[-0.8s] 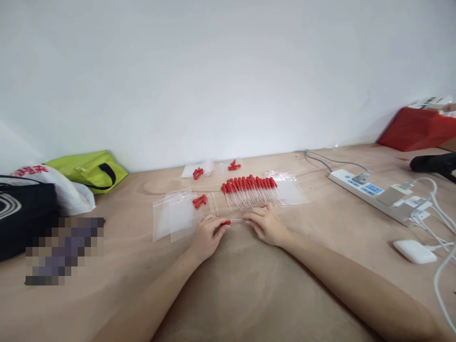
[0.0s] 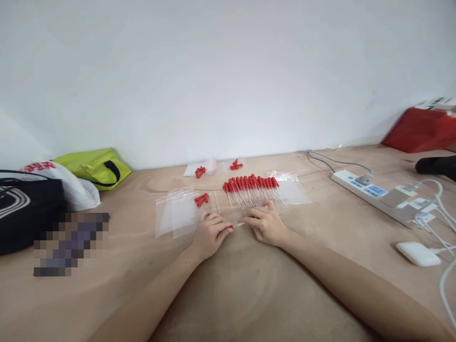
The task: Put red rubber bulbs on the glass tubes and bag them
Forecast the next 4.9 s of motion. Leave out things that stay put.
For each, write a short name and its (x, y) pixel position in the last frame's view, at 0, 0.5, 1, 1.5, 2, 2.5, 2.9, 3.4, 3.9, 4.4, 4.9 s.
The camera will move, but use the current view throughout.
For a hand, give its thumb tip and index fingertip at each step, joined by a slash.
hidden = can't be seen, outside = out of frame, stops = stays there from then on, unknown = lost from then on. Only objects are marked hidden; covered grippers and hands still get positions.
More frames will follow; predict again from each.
red rubber bulb: (230, 227) (228, 230) (233, 207) (269, 183) hidden hidden hidden hidden hidden hidden hidden
clear glass tube: (242, 224) (242, 228) (244, 213) hidden hidden hidden hidden hidden hidden hidden hidden
red rubber bulb: (198, 199) (198, 199) (198, 199) (198, 199) (198, 199) (208, 207) (216, 214) (228, 223) (230, 224) (232, 229) (232, 233)
clear glass tube: hidden hidden hidden hidden hidden hidden hidden (241, 219) (241, 222) (242, 226) (242, 231)
left hand: (233, 228)/(233, 229) (234, 230)/(234, 230) (224, 218)/(223, 212) (223, 221)/(223, 225) (201, 200)/(202, 196) (212, 196)/(211, 195) (209, 188)/(207, 186) (232, 225)/(234, 223) (230, 225)/(234, 224) (235, 230)/(235, 232) (236, 232)/(236, 235)
right hand: (252, 222)/(243, 224) (244, 226)/(243, 230) (248, 213)/(248, 216) (269, 185)/(269, 188) (221, 199)/(223, 197) (226, 200)/(227, 195) (262, 208)/(257, 203) (251, 220)/(246, 219) (248, 222)/(240, 220) (248, 225)/(245, 227) (245, 230)/(246, 235)

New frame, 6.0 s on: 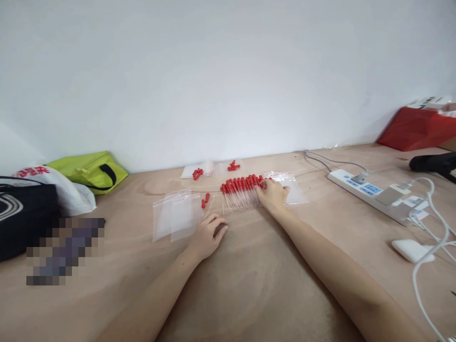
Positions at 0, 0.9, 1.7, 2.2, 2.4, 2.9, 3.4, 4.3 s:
red rubber bulb: (204, 203) hidden (222, 224) (224, 221) (223, 224) (229, 229) (228, 229) (224, 227)
left hand: (226, 226)/(227, 226) (209, 195)/(204, 198) (228, 224)/(224, 224) (224, 221)/(226, 216) (228, 225)/(229, 221) (229, 228)/(233, 228) (229, 229)/(232, 229) (229, 226)/(229, 227)
right hand: (258, 186)/(260, 186) (227, 206)/(225, 209) (252, 221)/(243, 219) (250, 221)/(243, 221) (249, 222)/(241, 221) (252, 221)/(240, 221) (252, 224)/(241, 225) (240, 225)/(238, 228)

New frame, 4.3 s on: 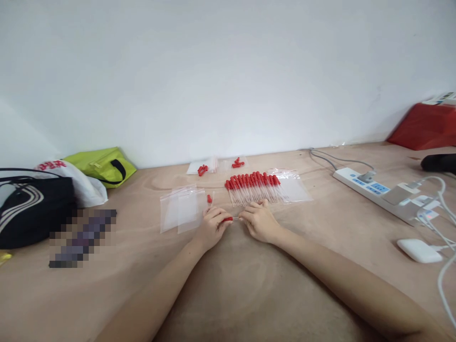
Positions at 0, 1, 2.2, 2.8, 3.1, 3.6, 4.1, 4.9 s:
red rubber bulb: (228, 219) (226, 187) stops
clear glass tube: (239, 219) (224, 201) (230, 198) stops
red rubber bulb: (209, 199) (209, 197) (235, 209) (230, 214) (230, 213) (234, 222) stops
left hand: (232, 220)/(233, 221) (215, 197)/(210, 197) (241, 214)/(234, 211) (231, 215)/(235, 214) (229, 215)/(235, 214) (235, 222)/(236, 225) (235, 224)/(237, 225) (232, 223)/(233, 225)
right hand: (243, 220)/(241, 223) (229, 198)/(231, 199) (237, 220)/(237, 210) (254, 217)/(242, 211) (256, 216)/(241, 212) (256, 219)/(243, 218) (249, 222)/(244, 224) (245, 223)/(244, 224)

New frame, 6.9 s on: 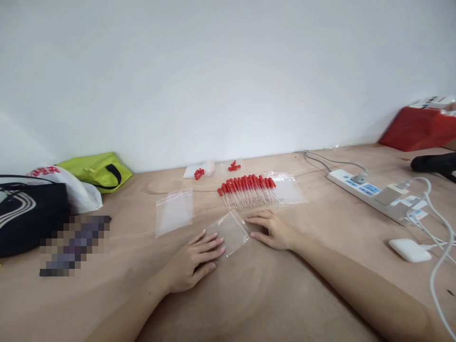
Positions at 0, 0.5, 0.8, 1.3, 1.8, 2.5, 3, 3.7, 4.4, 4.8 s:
red rubber bulb: (220, 192) (220, 192) (220, 192) (220, 192) (220, 192) (236, 218) (276, 210) (253, 223) (241, 226) (239, 228)
clear glass tube: (226, 203) (226, 203) (226, 203) (226, 203) (226, 203) (229, 208) (259, 217) (239, 229) (227, 230) (226, 233)
left hand: (213, 265)/(227, 250) (234, 250)/(238, 230) (231, 251)/(237, 231) (230, 255)/(239, 225) (223, 232)/(226, 220) (231, 205)/(228, 202) (226, 248)/(227, 225) (232, 240)/(234, 220) (224, 246)/(225, 226) (217, 241)/(224, 227)
right hand: (252, 236)/(245, 223) (252, 243)/(244, 227) (252, 247)/(243, 229) (250, 268)/(234, 245) (252, 266)/(234, 246) (249, 225)/(245, 215) (276, 213)/(270, 211) (251, 228)/(250, 221) (249, 228)/(249, 223) (257, 201)/(253, 198)

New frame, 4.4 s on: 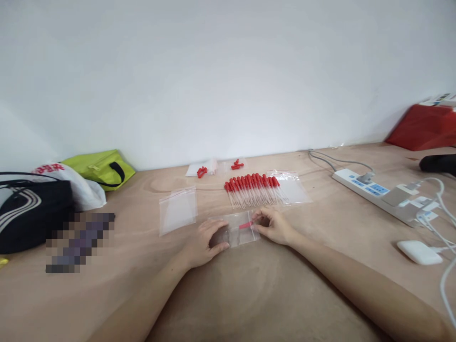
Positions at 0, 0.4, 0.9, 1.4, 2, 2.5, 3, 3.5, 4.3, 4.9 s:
red rubber bulb: hidden hidden hidden hidden hidden hidden hidden (265, 178) (279, 192) (277, 198)
red rubber bulb: hidden hidden (251, 175) (276, 190) (269, 202) (245, 225) stops
clear glass tube: hidden hidden hidden (266, 203) (257, 210) (234, 231) stops
left hand: (227, 244)/(229, 225) (221, 240)/(227, 226) (219, 246)/(224, 224) (220, 245)/(224, 223) (222, 246)/(230, 228) (223, 245)/(234, 232) (223, 246)/(234, 235) (224, 246)/(235, 230) unknown
right hand: (253, 227)/(253, 222) (260, 199)/(257, 196) (249, 175)/(249, 176) (276, 183)/(277, 182) (271, 197)/(275, 197) (250, 221)/(250, 223) (255, 187)/(260, 188) (262, 184)/(263, 190) (270, 194)/(275, 189) (265, 200)/(274, 199)

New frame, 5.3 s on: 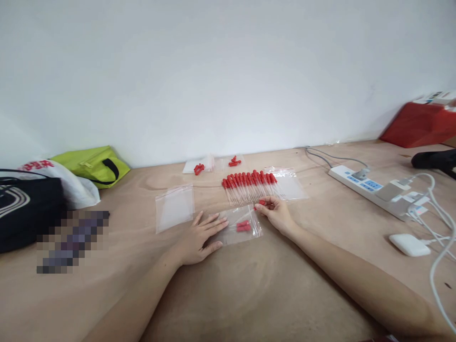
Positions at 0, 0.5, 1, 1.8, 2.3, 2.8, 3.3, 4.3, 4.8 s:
red rubber bulb: hidden hidden hidden (264, 178) (280, 186) (278, 190) (257, 206) (241, 216) (241, 216)
clear glass tube: hidden hidden hidden hidden (268, 200) (264, 202) (242, 214) (228, 223) (228, 223)
red rubber bulb: (262, 202) (251, 215) (243, 219) stops
clear glass tube: (248, 209) (237, 222) (230, 225) stops
right hand: (255, 205)/(261, 202) (252, 218)/(253, 215) (257, 201)/(254, 202) (259, 181)/(259, 176) (271, 193)/(280, 179) (268, 195)/(277, 184) (255, 205)/(257, 201) (266, 184)/(266, 181) (265, 192)/(268, 174)

